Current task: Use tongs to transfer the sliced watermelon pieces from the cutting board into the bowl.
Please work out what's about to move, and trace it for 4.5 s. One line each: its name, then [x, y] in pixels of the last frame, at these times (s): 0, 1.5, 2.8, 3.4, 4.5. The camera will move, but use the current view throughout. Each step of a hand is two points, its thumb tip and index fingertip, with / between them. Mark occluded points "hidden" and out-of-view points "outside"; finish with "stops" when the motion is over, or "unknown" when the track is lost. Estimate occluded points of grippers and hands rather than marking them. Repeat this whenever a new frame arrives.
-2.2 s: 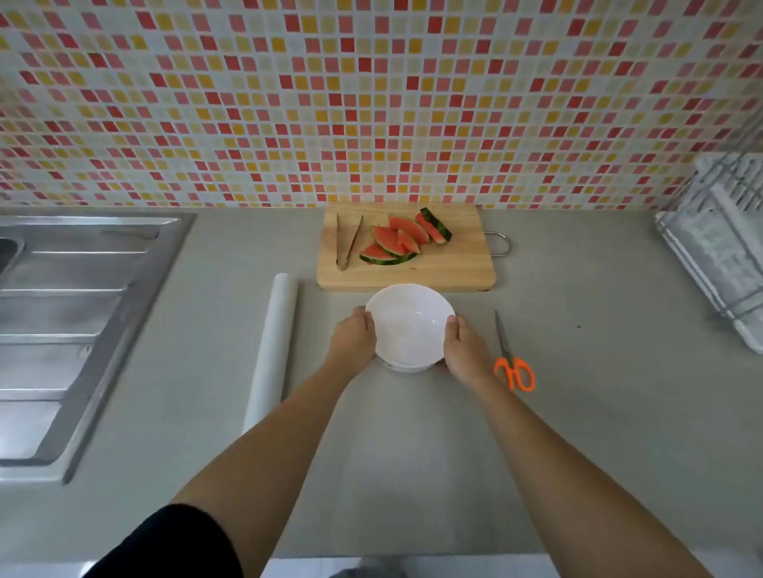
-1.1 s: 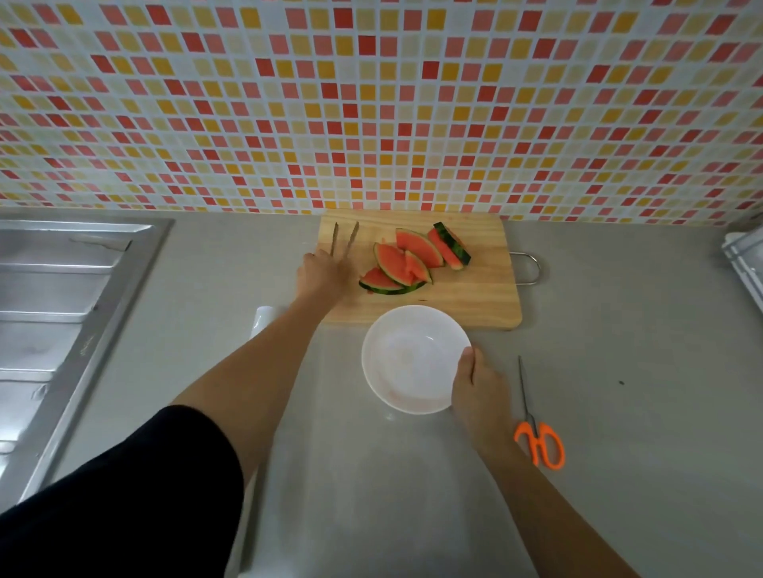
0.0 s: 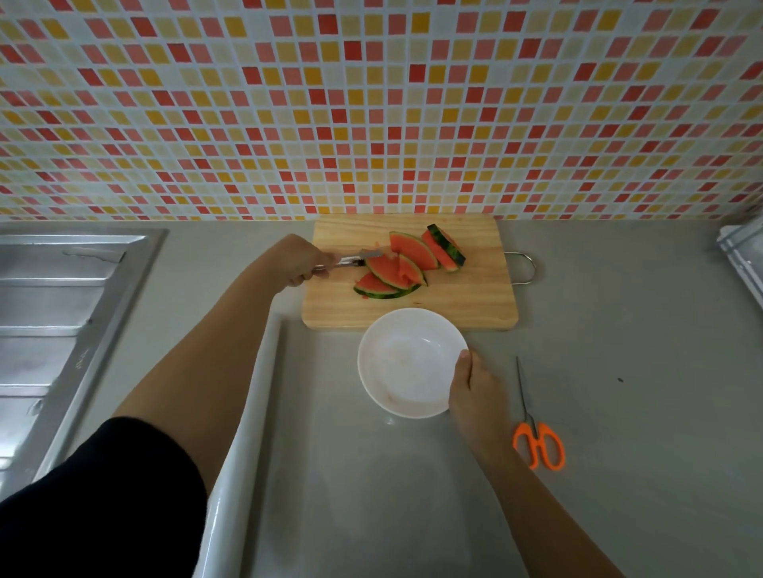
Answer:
metal tongs: [346, 261] [332, 305] [334, 286] [330, 285] [343, 321]
watermelon slice: [386, 269] [414, 392] stops
long watermelon slice: [381, 287] [381, 287] [375, 272] [369, 267] [394, 298]
left hand: [336, 257]/[325, 273] [329, 301]/[313, 303] [316, 307]/[307, 284] [312, 304]/[303, 282] [327, 347]/[318, 321]

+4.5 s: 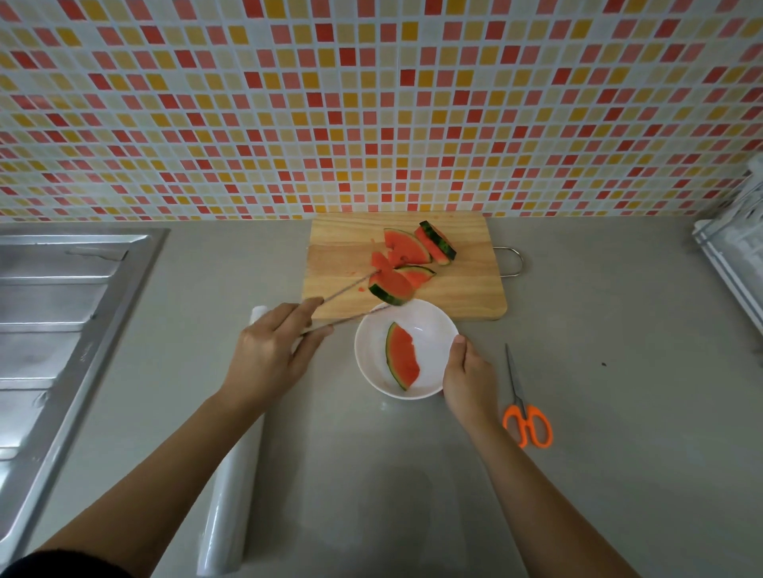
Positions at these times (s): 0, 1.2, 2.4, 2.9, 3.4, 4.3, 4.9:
metal tongs: [341, 306] [373, 265] [359, 319] [350, 257] [372, 282] [365, 269] [342, 263]
long watermelon slice: [389, 286] [400, 333] stops
small watermelon slice: [416, 275] [418, 273] [413, 323] [411, 331] stops
wide watermelon slice: [407, 245] [407, 245] [407, 245] [407, 245] [412, 266] [408, 264] [387, 253]
left hand: [327, 330]/[317, 307] [364, 269]/[367, 260] [348, 326]/[358, 309] [344, 263]/[340, 254] [365, 280]/[358, 280] [355, 285]/[350, 265] [331, 277]/[321, 259]

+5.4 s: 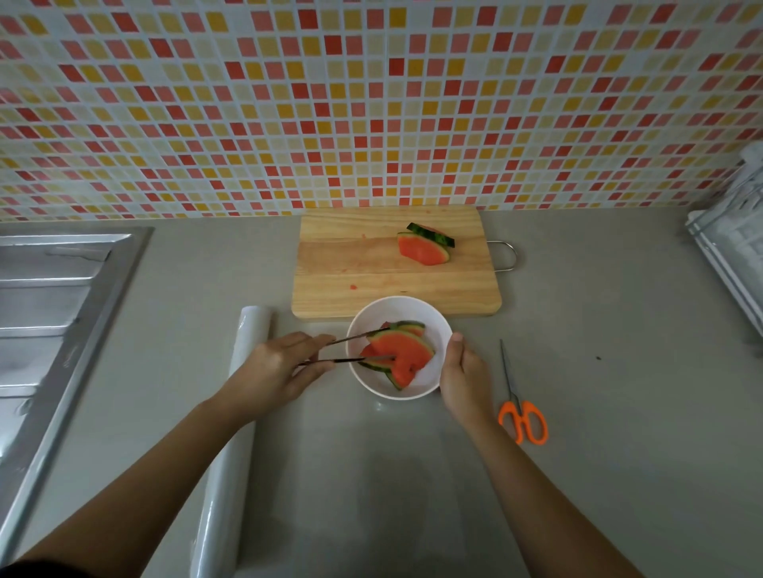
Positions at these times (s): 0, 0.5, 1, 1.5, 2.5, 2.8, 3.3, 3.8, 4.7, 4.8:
metal tongs: [340, 350] [339, 278] [370, 248] [388, 261] [375, 268] [370, 264] [366, 271] [358, 268] [347, 265] [362, 252]
pale-edged watermelon slice: [422, 249] [422, 249] [422, 249] [428, 250] [420, 266] [414, 262] [413, 273] [400, 255] [404, 372] [404, 372]
left hand: [333, 360]/[331, 336] [322, 290]/[322, 265] [362, 254]/[362, 250] [384, 265]/[383, 251] [365, 275]/[366, 257] [361, 272]/[359, 255] [358, 274]/[360, 277] [344, 273]/[346, 281] [336, 271]/[333, 251] [361, 258]/[355, 243]

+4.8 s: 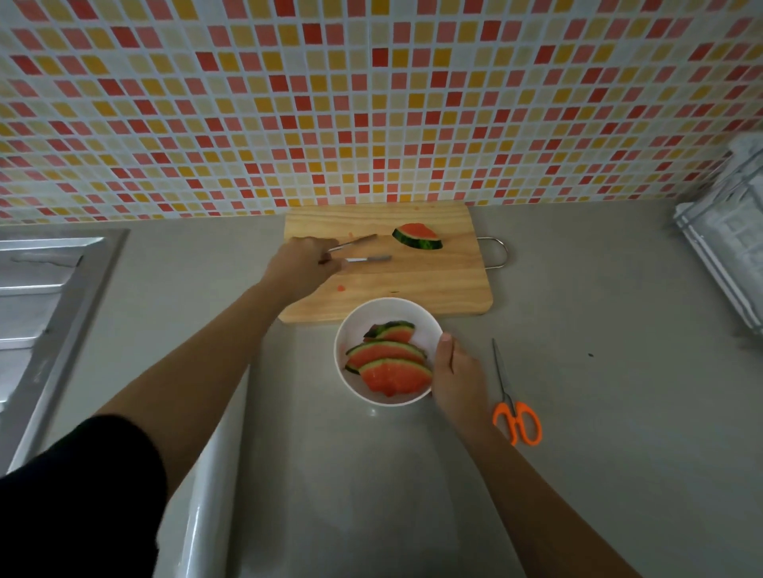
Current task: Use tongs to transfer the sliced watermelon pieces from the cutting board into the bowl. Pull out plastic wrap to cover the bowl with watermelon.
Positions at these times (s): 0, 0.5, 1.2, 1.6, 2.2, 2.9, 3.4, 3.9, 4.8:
white bowl: [389, 352] [387, 352] [389, 350] [390, 350] [391, 350] [390, 353] [400, 409] [390, 423] [388, 414]
metal tongs: [349, 251] [380, 242] [338, 269] [343, 338] [315, 262] [319, 245] [314, 264] stops
dark-rind watermelon slice: [417, 236] [418, 237] [385, 242] [396, 328] [396, 384] stops
left hand: [348, 258]/[342, 242] [370, 250]/[367, 233] [329, 278]/[333, 277] [337, 349]/[337, 322] [308, 271]/[299, 275] [325, 249]/[288, 244] [351, 372]/[366, 370] [321, 398]/[324, 393] [260, 406]/[214, 391]
right hand: [448, 337]/[436, 362] [447, 336]/[436, 361] [446, 334]/[435, 360] [446, 333]/[432, 362] [447, 336]/[436, 363] [445, 334]/[433, 358] [457, 390]/[449, 417] [446, 405]/[437, 436] [450, 397]/[441, 394]

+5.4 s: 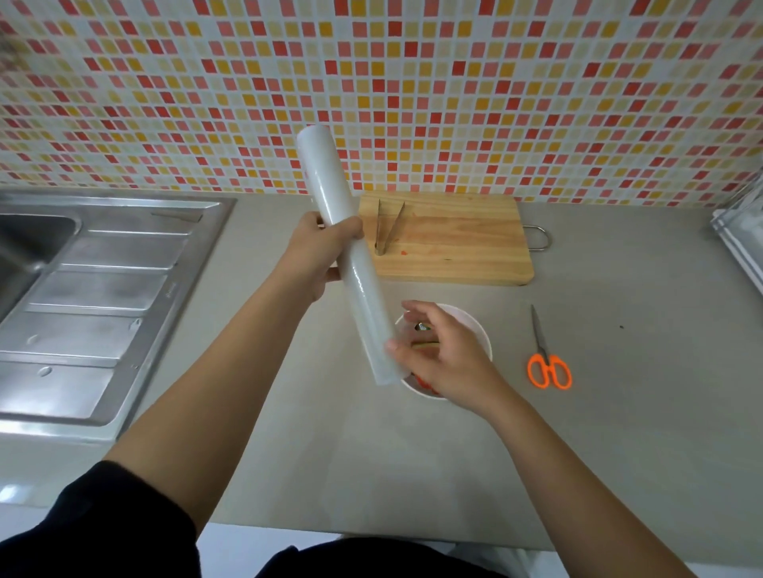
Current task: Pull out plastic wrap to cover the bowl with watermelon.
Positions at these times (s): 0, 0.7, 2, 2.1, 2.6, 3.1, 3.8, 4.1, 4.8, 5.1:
roll of plastic wrap: [349, 253] [387, 231] [393, 226] [402, 231] [428, 250] [433, 278] [438, 294] [439, 297] [432, 306] [431, 309]
left hand: [361, 230]/[345, 219] [373, 211]/[397, 218] [388, 194]/[384, 200] [390, 197]/[389, 203] [411, 219]/[419, 225] [421, 244]/[423, 248] [431, 264]/[431, 258] [433, 265]/[433, 260] [422, 275]/[423, 268] [421, 276]/[423, 270]
right hand: [386, 349]/[398, 304] [420, 349]/[398, 316] [428, 339]/[424, 333] [437, 335]/[432, 332] [454, 309]/[451, 308] [461, 281]/[454, 280] [465, 238]/[458, 240] [471, 219]/[468, 224] [454, 226]/[455, 227] [461, 211]/[457, 218]

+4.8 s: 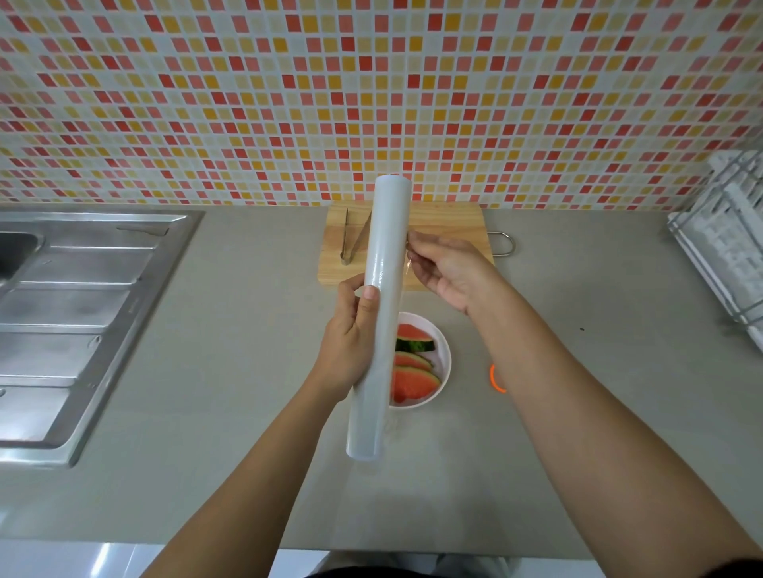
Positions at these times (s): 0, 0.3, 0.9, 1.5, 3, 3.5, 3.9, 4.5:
roll of plastic wrap: [380, 316] [379, 318] [380, 324] [382, 327] [384, 331] [376, 326] [373, 328] [372, 322]
left hand: [370, 285]/[374, 277] [369, 286]/[374, 280] [374, 294]/[377, 286] [373, 293]/[387, 289] [372, 298]/[385, 291] [373, 293]/[382, 318] [375, 297]/[373, 323] [381, 289]/[371, 319]
right hand: [405, 236]/[405, 236] [411, 220]/[407, 227] [411, 216]/[412, 223] [422, 214]/[419, 222] [425, 215]/[421, 200] [424, 218]/[428, 215] [420, 254]/[404, 265] [400, 289]/[388, 292]

